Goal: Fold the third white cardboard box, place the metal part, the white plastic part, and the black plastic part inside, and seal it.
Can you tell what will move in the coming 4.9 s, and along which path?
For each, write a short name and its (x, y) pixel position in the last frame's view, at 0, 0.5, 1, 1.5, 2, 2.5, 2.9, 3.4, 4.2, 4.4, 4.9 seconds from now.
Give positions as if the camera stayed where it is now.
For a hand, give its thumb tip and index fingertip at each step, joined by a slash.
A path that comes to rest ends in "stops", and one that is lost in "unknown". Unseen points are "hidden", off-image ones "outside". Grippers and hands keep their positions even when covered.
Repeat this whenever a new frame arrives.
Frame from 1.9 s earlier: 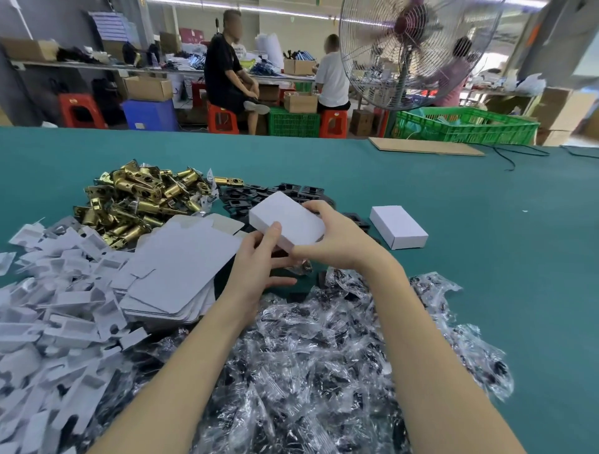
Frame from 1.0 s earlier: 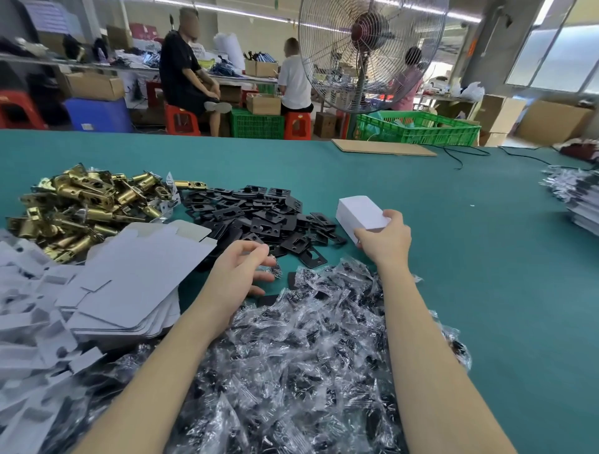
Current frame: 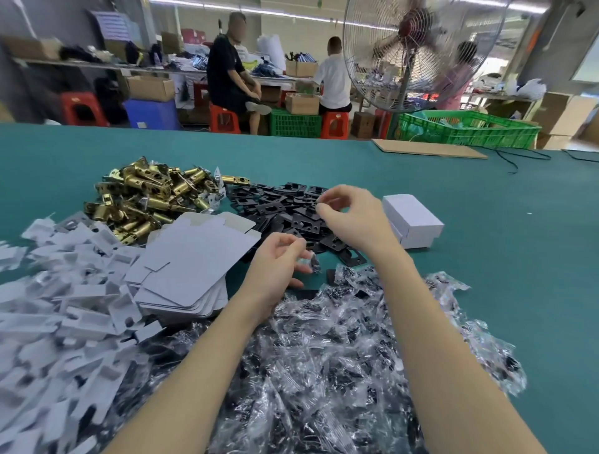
white folding carton with flaps: (195, 257) (195, 257) (192, 253) (264, 190) (292, 199) (291, 204) (300, 209) (315, 212) (301, 214) (295, 217) (289, 219)
left hand: (301, 237)/(302, 242) (276, 234)/(288, 253) (247, 233)/(266, 248) (306, 211)/(307, 227) (336, 238)/(259, 190) (322, 242)/(258, 197) (330, 249)/(269, 196) (331, 251)/(299, 210) (298, 218)/(289, 204) (293, 217)/(286, 202) (267, 207)/(258, 178)
right hand: (320, 203)/(317, 201) (295, 238)/(283, 242) (279, 237)/(255, 222) (317, 184)/(322, 178) (325, 171)/(318, 165) (291, 201)/(296, 184) (293, 202)/(307, 195) (301, 215)/(321, 224) (305, 198)/(319, 148) (311, 196)/(320, 154) (307, 201)/(310, 156)

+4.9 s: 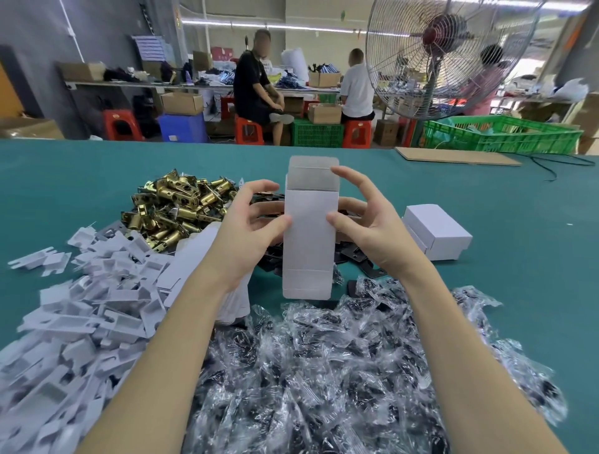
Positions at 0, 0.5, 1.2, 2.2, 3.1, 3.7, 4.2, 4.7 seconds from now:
white folding carton with flaps: (310, 231) (308, 233) (310, 236) (307, 243) (343, 241) (343, 251) (340, 229) (325, 209)
left hand: (288, 218)/(280, 191) (287, 219)/(291, 181) (285, 191)/(295, 173) (294, 196)/(301, 190) (303, 194)/(314, 186) (305, 206)/(316, 190) (294, 201)/(309, 198) (303, 203)/(321, 213)
right hand: (328, 212)/(332, 169) (326, 220)/(325, 199) (327, 221)/(322, 201) (321, 215)/(327, 191) (341, 189)/(338, 182) (336, 196)/(323, 182) (346, 196)/(324, 185) (327, 221)/(324, 213)

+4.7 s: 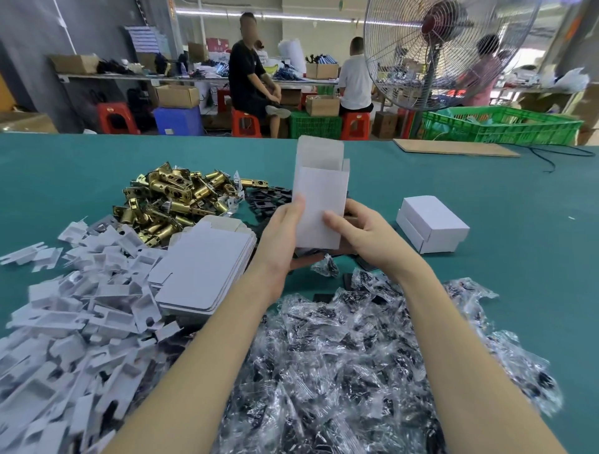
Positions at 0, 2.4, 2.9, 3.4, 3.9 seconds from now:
white folding carton with flaps: (320, 201) hidden hidden (325, 230) (336, 235)
brass door latch: hidden (167, 172) (212, 168) (272, 163) (352, 177)
right hand: (322, 213)/(319, 205) (177, 167)/(171, 162) unknown

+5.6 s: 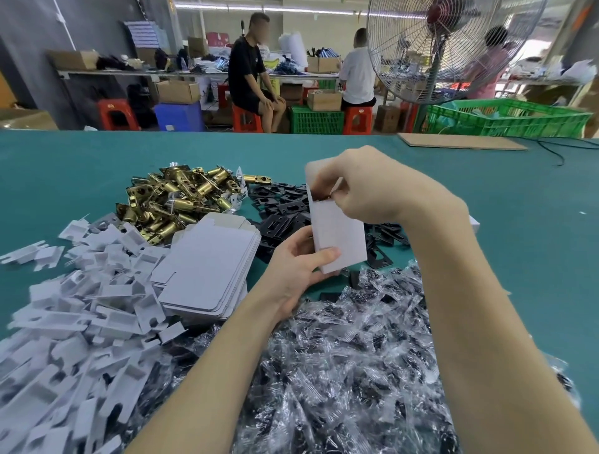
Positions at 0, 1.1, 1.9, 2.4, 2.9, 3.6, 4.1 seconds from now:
white folding carton with flaps: (337, 229) hidden hidden (323, 223) (325, 227) (336, 233) (324, 228)
white plastic part: hidden hidden (114, 240) (346, 160) (334, 184) hidden hidden
right hand: (345, 185)/(308, 197) (227, 226)/(221, 232) (110, 237)/(125, 241) (347, 170)/(341, 137) (325, 172)/(322, 167) (357, 187)/(351, 193) (372, 213)/(356, 210)

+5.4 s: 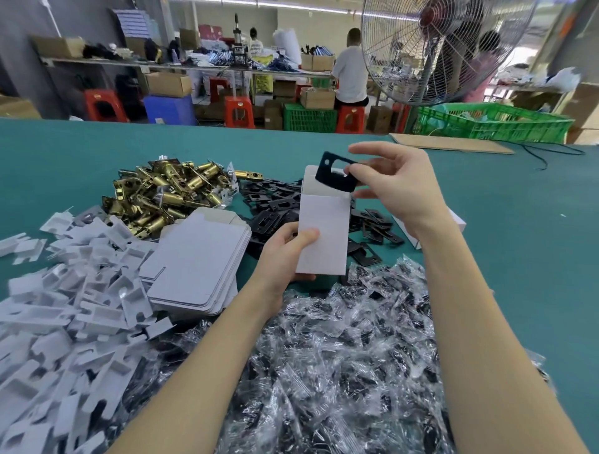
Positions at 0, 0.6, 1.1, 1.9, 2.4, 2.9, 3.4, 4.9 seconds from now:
white folding carton with flaps: (324, 227) (326, 230) (328, 231) (337, 237) (332, 232) (311, 221) (318, 224) (325, 227)
black strike plate: (337, 172) (325, 191) hidden hidden hidden hidden hidden hidden
small clear bag of screws: hidden hidden hidden hidden hidden (355, 277) (375, 151) hidden
left hand: (313, 228)/(316, 225) (317, 230)/(316, 226) (321, 232)/(319, 227) (331, 238)/(329, 231) (325, 234)/(322, 230) (305, 226)/(301, 221) (311, 229)/(308, 224) (329, 250)/(315, 231)
right hand: (354, 166)/(348, 154) (340, 180)/(333, 184) (340, 194)/(354, 216) (315, 203)/(339, 229) (332, 212)/(345, 219) (348, 280)/(351, 270) (382, 152)/(386, 148) (364, 216)/(330, 226)

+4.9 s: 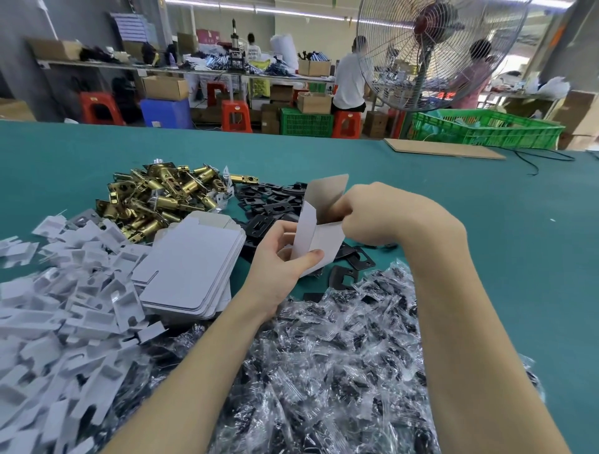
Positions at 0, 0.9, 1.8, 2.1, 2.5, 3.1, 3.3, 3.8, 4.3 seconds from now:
white folding carton with flaps: (319, 231) (312, 233) (313, 234) (313, 234) (311, 236) (313, 233) (312, 235) (317, 231) (300, 236)
left hand: (323, 254)/(308, 234) (313, 258)/(307, 226) (308, 259)/(307, 224) (308, 258)/(308, 227) (310, 261)/(306, 229) (321, 232)/(312, 217) (319, 227)/(314, 217) (293, 185)/(332, 205) (287, 202)/(301, 220)
right hand: (357, 220)/(324, 229) (354, 218)/(316, 232) (364, 221)/(303, 213) (341, 239)/(318, 233) (340, 270)/(328, 273) (335, 191)/(317, 217) (327, 195)/(310, 224) (329, 201)/(317, 225) (313, 199)/(286, 227)

